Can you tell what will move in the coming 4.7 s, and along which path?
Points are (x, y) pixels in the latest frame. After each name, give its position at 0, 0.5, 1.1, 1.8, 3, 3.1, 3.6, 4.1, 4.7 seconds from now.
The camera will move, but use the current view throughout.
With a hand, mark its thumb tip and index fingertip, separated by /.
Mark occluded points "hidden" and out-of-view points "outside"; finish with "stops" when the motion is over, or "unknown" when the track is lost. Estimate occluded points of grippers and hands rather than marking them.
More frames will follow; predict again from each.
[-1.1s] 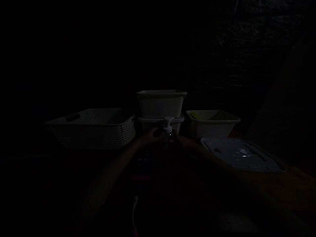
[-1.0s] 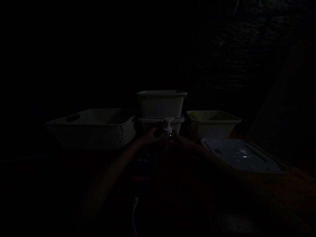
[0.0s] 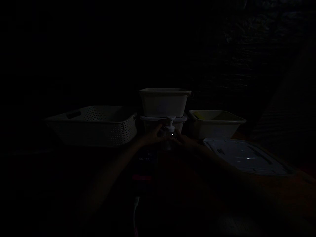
right hand: (172, 140)/(171, 133) (171, 138)/(170, 133) (175, 132)/(171, 130) (174, 132)/(171, 128) (170, 137)/(170, 130) stops

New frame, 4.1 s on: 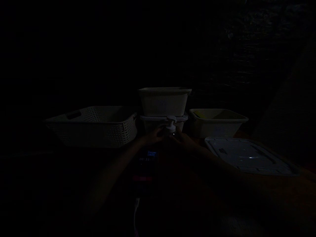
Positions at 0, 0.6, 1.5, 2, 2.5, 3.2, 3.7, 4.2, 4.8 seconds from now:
right hand: (170, 137)/(170, 130) (170, 138)/(171, 131) (171, 145)/(172, 130) (171, 145)/(172, 129) (171, 143)/(172, 129) (172, 144)/(173, 128) (174, 144)/(172, 128) stops

